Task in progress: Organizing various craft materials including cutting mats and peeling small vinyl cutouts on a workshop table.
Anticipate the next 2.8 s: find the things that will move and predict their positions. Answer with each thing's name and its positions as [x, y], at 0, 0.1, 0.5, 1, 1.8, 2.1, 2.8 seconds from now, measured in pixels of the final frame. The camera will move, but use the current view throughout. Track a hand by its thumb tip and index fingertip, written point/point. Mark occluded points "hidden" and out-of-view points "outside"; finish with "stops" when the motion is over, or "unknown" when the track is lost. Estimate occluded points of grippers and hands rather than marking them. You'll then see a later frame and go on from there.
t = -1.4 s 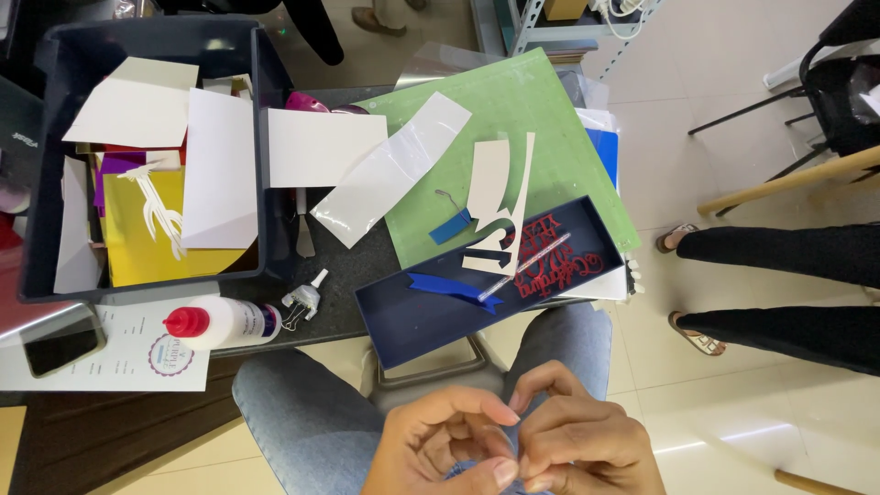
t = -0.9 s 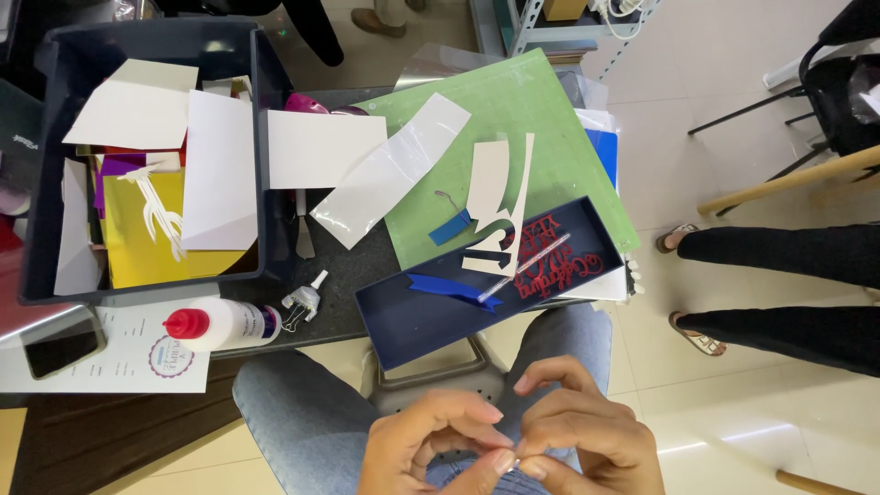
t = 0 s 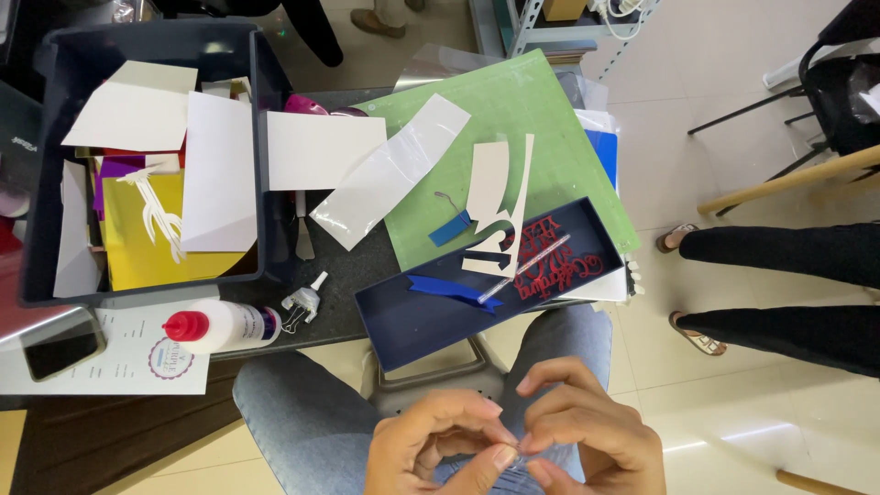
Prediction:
small silvery script lettering cutout: [517, 467] [518, 466] [521, 459] [522, 465] [490, 437] [488, 436] [524, 412]
left hand: [515, 453]/[498, 413] [515, 451]/[500, 409] [516, 453]/[502, 408] [519, 460]/[511, 415] [502, 442]/[501, 396] [494, 436]/[497, 391] [457, 406]/[460, 365]
right hand: [525, 460]/[524, 449] [524, 456]/[525, 453] [526, 452]/[525, 454] [522, 448]/[535, 465] [508, 433]/[522, 443] [493, 437]/[508, 440] [648, 373]/[645, 408]

